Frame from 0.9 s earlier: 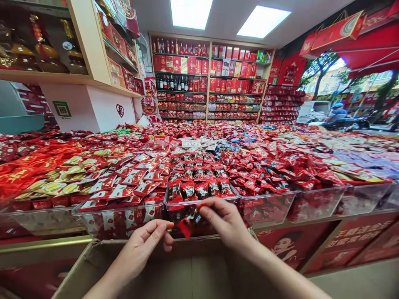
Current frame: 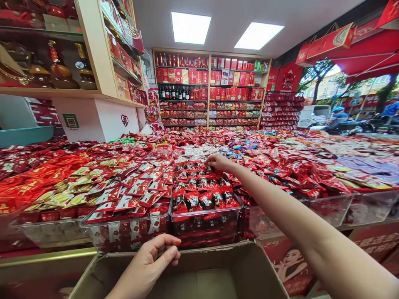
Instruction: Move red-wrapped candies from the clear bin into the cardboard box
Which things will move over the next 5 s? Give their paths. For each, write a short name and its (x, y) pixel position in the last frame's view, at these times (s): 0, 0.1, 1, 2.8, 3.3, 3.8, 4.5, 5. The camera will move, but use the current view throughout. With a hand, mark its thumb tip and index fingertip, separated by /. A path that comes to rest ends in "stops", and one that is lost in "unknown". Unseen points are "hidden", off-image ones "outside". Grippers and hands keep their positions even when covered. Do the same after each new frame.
red and black wrapped candy: hidden hidden hidden hidden (165, 282) (179, 259) (180, 248) (185, 254)
left hand: (178, 248)/(181, 246) (178, 247)/(181, 245) (178, 248)/(180, 246) (178, 254)/(181, 252) (162, 248)/(178, 259) (178, 244)/(186, 259) (179, 249)/(181, 237) (184, 253)/(186, 239)
right hand: (208, 164)/(205, 165) (207, 163)/(206, 164) (214, 160)/(216, 160) unknown

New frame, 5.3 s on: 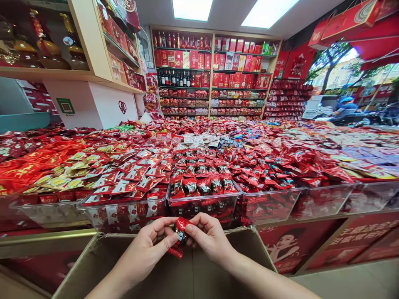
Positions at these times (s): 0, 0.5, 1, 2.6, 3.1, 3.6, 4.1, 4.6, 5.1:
red and black wrapped candy: (180, 236) (192, 195) (210, 150) hidden hidden hidden hidden hidden hidden
red and black wrapped candy: hidden hidden hidden hidden hidden hidden (171, 239) (177, 230) (179, 235)
left hand: (178, 233)/(181, 221) (171, 222)/(181, 225) (173, 225)/(181, 227) (174, 229)/(180, 229) (175, 231)/(182, 230) (150, 218)/(174, 233) (170, 224)/(171, 242) (171, 227)/(176, 228) (181, 241)/(187, 230)
right hand: (186, 225)/(188, 230) (203, 186)/(198, 184) (209, 146)/(211, 150) unknown

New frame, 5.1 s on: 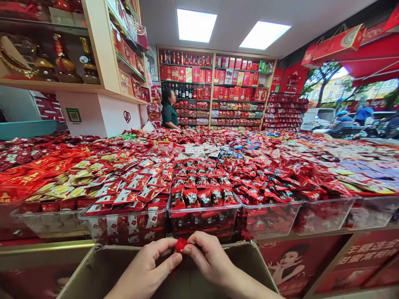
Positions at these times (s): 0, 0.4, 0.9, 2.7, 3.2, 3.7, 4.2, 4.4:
left hand: (182, 254)/(188, 242) (180, 246)/(188, 245) (176, 242)/(185, 249) (168, 235)/(179, 244) (173, 238)/(181, 245) (158, 232)/(178, 249) (183, 255)/(189, 248) (183, 256)/(188, 251)

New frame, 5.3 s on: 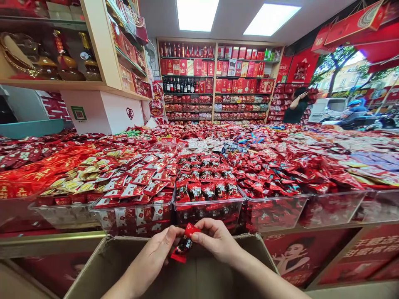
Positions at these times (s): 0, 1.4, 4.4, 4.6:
red and black wrapped candy: (185, 243) (229, 152) hidden hidden
left hand: (179, 231)/(189, 233) (178, 229)/(178, 227) (176, 231)/(181, 231) (164, 222)/(182, 233)
right hand: (191, 237)/(193, 237) (227, 149)/(229, 149) unknown

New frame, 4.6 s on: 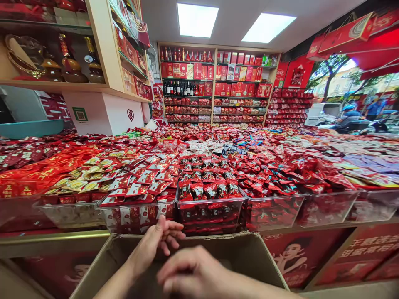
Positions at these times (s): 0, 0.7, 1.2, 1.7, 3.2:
red and black wrapped candy: hidden (190, 235) (186, 234) (184, 233) (223, 172)
left hand: (168, 219)/(185, 230) (192, 241)/(192, 249) (181, 225)/(183, 225) (178, 220)/(178, 228) (174, 219)/(176, 231)
right hand: (174, 250)/(171, 249) (194, 228)/(193, 228) (194, 229)/(196, 238) (192, 230)/(193, 237) (229, 174)/(223, 172)

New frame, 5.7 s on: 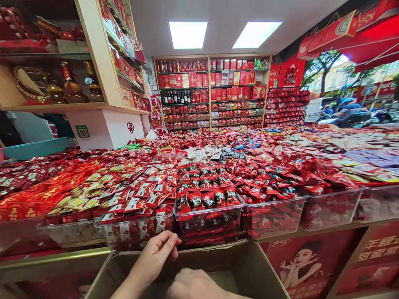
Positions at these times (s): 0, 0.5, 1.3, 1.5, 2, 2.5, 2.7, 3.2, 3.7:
red and black wrapped candy: hidden (195, 265) (195, 266) (194, 260) (195, 259) (187, 249) (191, 255) (188, 251) (209, 164)
left hand: (178, 235)/(180, 248) (197, 264)/(195, 275) (196, 264)/(194, 287) (196, 259)/(193, 280) (194, 254)/(191, 278) (183, 236)/(189, 248) (188, 246)/(189, 244) (181, 237)/(186, 234) (171, 230)/(182, 240)

